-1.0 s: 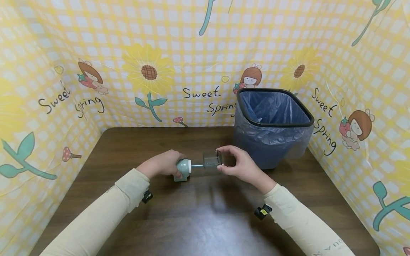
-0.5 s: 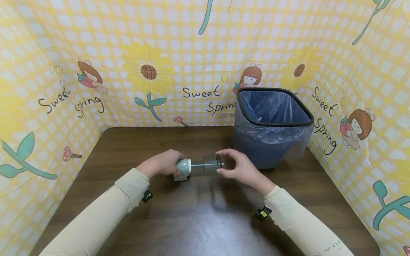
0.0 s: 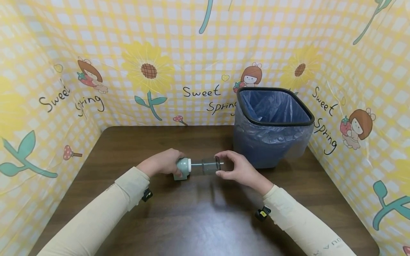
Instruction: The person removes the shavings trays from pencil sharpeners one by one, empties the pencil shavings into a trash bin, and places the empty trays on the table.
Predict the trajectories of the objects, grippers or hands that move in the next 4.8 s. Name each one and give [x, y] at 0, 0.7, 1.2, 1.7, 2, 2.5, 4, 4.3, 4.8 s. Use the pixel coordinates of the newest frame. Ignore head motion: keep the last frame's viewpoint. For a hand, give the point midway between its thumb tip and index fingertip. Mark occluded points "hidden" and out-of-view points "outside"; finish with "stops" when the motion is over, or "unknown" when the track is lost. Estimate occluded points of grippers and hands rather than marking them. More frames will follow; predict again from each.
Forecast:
smoky transparent shavings tray: [211, 165] [210, 169] [210, 173] [210, 176] [209, 179] [209, 181] [210, 185] stops
right hand: [209, 165] [208, 168] [207, 172] [207, 174] [206, 176] [206, 179] [207, 182] stops

